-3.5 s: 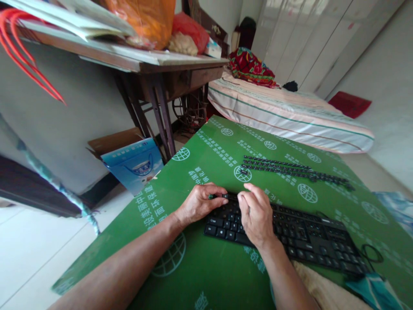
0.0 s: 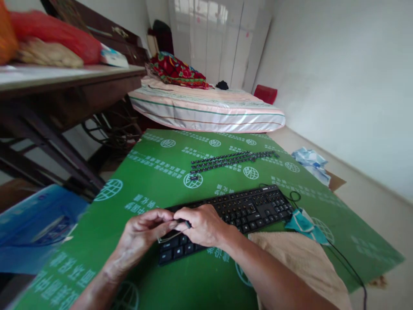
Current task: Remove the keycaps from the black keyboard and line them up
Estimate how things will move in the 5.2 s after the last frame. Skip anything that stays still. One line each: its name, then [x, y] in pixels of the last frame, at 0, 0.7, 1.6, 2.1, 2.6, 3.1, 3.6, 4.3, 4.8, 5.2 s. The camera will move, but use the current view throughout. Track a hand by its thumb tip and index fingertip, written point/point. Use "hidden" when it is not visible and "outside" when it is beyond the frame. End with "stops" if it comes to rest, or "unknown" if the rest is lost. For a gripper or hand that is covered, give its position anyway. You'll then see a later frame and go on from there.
wire keycap puller with black handle: [181, 226] [206, 178] [205, 177] [205, 176] [215, 175] [213, 210] [195, 220] [188, 225] [189, 225] [191, 223]
black keycap: [174, 217] [201, 181] stops
left hand: [177, 226]/[174, 223] [167, 214]/[166, 215] [165, 214]/[164, 216] [165, 214]/[164, 215] [168, 215]/[167, 217] [169, 218]/[170, 217] [170, 219]/[171, 219] [172, 220]/[172, 220] [172, 219]/[172, 220] [174, 223]/[175, 221]
right hand: [176, 229]/[173, 223] [203, 184]/[202, 182] [203, 182]/[201, 180] [203, 183]/[201, 178] [212, 171]/[211, 179] [196, 213]/[200, 217] [180, 232]/[185, 233] [175, 240]/[179, 241] [176, 239]/[180, 240] [178, 233]/[186, 239]

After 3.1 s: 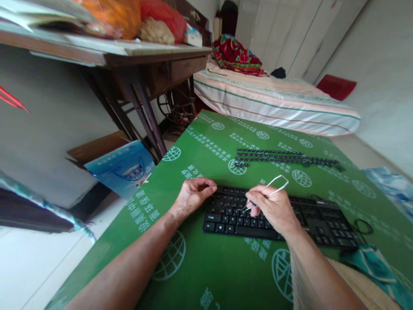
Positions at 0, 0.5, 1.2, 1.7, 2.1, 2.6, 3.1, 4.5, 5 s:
wire keycap puller with black handle: [263, 197] [243, 200] [235, 202] [235, 202] [236, 201] [239, 202] [242, 206] [250, 203] [253, 200]
left hand: [217, 189]/[217, 189] [218, 191]/[217, 191] [218, 191]/[217, 192] [218, 191]/[217, 192] [220, 195]/[220, 194] [224, 215]/[233, 208] [231, 218]/[236, 213] [229, 209]/[234, 207] [229, 206]/[234, 202]
right hand: [246, 194]/[245, 199] [227, 205]/[230, 208] [222, 210]/[225, 213] [222, 209]/[225, 212] [223, 205]/[228, 213] [230, 205]/[232, 204] [235, 207]/[235, 209] [234, 200]/[239, 206] [239, 196]/[238, 199]

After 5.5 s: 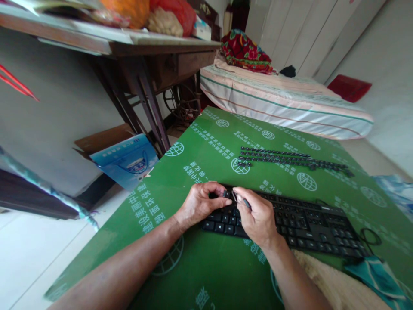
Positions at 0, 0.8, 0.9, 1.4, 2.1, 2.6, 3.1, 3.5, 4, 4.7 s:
wire keycap puller with black handle: [245, 202] [240, 205] [240, 205] [238, 206] [263, 166] [258, 164] stops
black keycap: [228, 195] [225, 195] [226, 195] [227, 195] [257, 166] [251, 163] stops
left hand: [231, 202]/[227, 198] [230, 206]/[228, 199] [231, 206]/[229, 199] [227, 198]/[229, 192] [227, 196]/[228, 188] [226, 197]/[227, 191] stops
right hand: [241, 201]/[232, 191] [232, 204]/[226, 195] [232, 204]/[226, 195] [232, 203]/[227, 195] [257, 169]/[254, 167] [254, 166]/[251, 164] [254, 166]/[251, 163] stops

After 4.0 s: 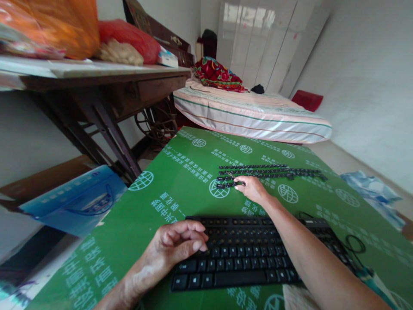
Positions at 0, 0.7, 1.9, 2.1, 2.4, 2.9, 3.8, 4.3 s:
wire keycap puller with black handle: [239, 183] [240, 183] [237, 240] [231, 241] [225, 242] [228, 241] [238, 242] [236, 257]
left hand: [200, 245]/[204, 233] [202, 246]/[205, 232] [210, 263]/[218, 250] [210, 267]/[219, 249] [212, 269]/[220, 250] [215, 267]/[223, 251] [220, 255]/[226, 248] [215, 248]/[220, 248]
right hand: [236, 187]/[233, 181] [236, 187]/[233, 181] [216, 250]/[220, 252] [212, 250]/[217, 257] [208, 249]/[214, 259] [215, 247]/[218, 251] [225, 245]/[229, 250] [218, 247]/[225, 258]

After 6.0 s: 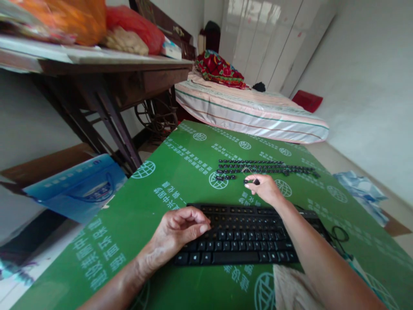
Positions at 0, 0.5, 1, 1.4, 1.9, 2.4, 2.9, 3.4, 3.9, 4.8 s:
wire keycap puller with black handle: [253, 182] [244, 177] [243, 176] [243, 175] [242, 176] [243, 175] [243, 175] [265, 182] [246, 222] [230, 227]
black keycap: [246, 182] [238, 177] [237, 176] [236, 177] [236, 176] [236, 176] [236, 176] [241, 178] stops
left hand: [208, 229]/[206, 228] [207, 228]/[205, 230] [206, 227]/[205, 228] [207, 227]/[206, 229] [206, 227]/[205, 229] [205, 228]/[205, 229] [205, 228]/[204, 228] [208, 228]/[206, 227] [211, 231]/[212, 231] [213, 235]/[214, 234]
right hand: [245, 185]/[244, 180] [239, 181]/[238, 176] [238, 180]/[237, 175] [238, 180]/[237, 174] [238, 179]/[237, 174] [238, 180]/[237, 174] [238, 180]/[237, 174] [257, 172]/[257, 182] [228, 219]/[233, 234] [211, 225]/[227, 244]

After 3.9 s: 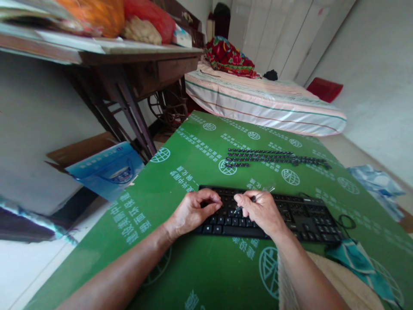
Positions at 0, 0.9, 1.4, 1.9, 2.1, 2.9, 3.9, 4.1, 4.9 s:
wire keycap puller with black handle: [252, 200] [237, 204] [238, 205] [238, 205] [240, 206] [249, 203] [241, 211] [239, 211] [259, 163]
black keycap: hidden hidden hidden hidden hidden hidden [227, 202] [225, 203] [253, 164]
left hand: [220, 206]/[221, 206] [222, 209]/[222, 209] [226, 216]/[230, 213] [230, 217]/[235, 210] [229, 214]/[235, 207] [232, 210]/[235, 212] [232, 209]/[226, 203] [233, 211]/[226, 201] [229, 207]/[226, 196]
right hand: [236, 195]/[240, 210] [220, 201]/[234, 218] [225, 205]/[230, 211] [232, 204]/[230, 206] [233, 204]/[231, 204] [234, 200]/[235, 203] [237, 209]/[225, 200] [233, 212]/[223, 202] [254, 167]/[252, 164]

